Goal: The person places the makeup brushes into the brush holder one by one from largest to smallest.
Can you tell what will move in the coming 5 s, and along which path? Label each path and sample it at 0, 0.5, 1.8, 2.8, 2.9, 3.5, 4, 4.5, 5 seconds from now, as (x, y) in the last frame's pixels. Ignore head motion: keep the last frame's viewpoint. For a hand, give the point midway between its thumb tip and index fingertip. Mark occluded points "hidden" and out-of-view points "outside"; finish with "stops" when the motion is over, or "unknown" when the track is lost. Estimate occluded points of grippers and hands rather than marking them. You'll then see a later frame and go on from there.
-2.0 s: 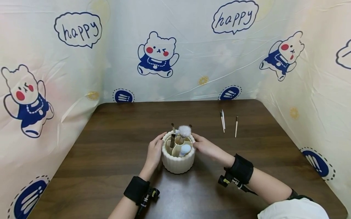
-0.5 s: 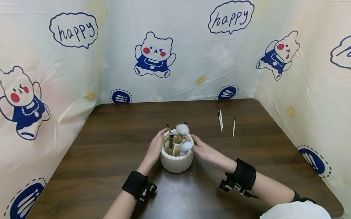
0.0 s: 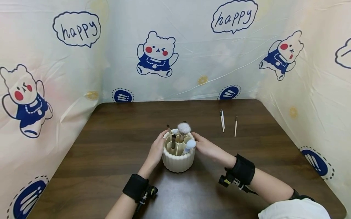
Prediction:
slim cream brush with brown tip: (236, 126) (236, 126) (236, 126) (236, 126) (236, 126) (236, 126) (237, 126) (240, 125) (238, 117)
right hand: (186, 136) (199, 117) (230, 114) (234, 123) (234, 123) (233, 124) (235, 125) (237, 124) (235, 115)

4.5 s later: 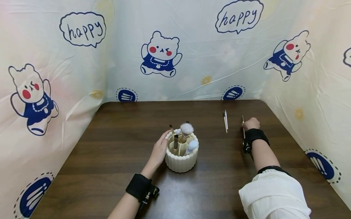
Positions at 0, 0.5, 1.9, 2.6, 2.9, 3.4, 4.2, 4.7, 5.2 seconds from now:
slim cream brush with brown tip: (243, 126) (242, 117) (212, 104) (194, 110) (190, 113) (190, 120) (189, 122) hidden hidden
right hand: (241, 125) (239, 116) (209, 103) (190, 111) (185, 115) (185, 124) (186, 133) stops

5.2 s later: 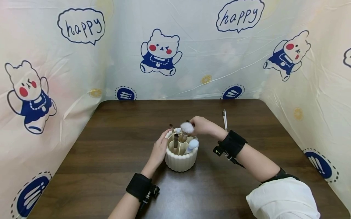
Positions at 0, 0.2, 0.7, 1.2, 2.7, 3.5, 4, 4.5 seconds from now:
slim cream brush with dark ferrule: (224, 122) (224, 122) (224, 122) (224, 122) (224, 118) (222, 119) (225, 117) (225, 106)
right hand: (185, 133) (187, 126) (205, 101) (219, 104) (220, 120) (221, 122) (220, 119) (219, 105)

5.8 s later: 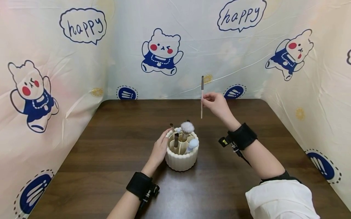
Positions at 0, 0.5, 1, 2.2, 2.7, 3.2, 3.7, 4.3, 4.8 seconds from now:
slim cream brush with dark ferrule: (202, 97) (193, 108) (190, 120) (186, 123) stops
right hand: (196, 99) (188, 113) (186, 127) (183, 132) (183, 132) (185, 130) (201, 98) (218, 96) (225, 108)

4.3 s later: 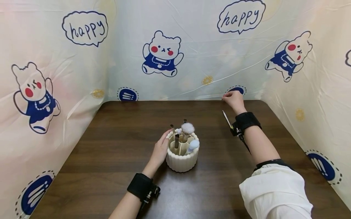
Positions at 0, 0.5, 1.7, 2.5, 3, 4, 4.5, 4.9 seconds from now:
thin pale lavender brush: (228, 120) (228, 120) (227, 118) (228, 119) (232, 118) (235, 98) (224, 92) (209, 102)
right hand: (219, 97) (225, 109) (223, 121) (226, 123) (227, 120) (228, 101) (219, 95) (204, 106)

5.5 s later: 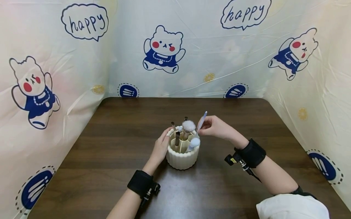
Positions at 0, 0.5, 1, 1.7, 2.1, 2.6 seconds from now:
thin pale lavender brush: (201, 124) (194, 135) (192, 138) stops
right hand: (193, 132) (189, 142) (189, 142) (192, 141) (191, 142) (188, 143)

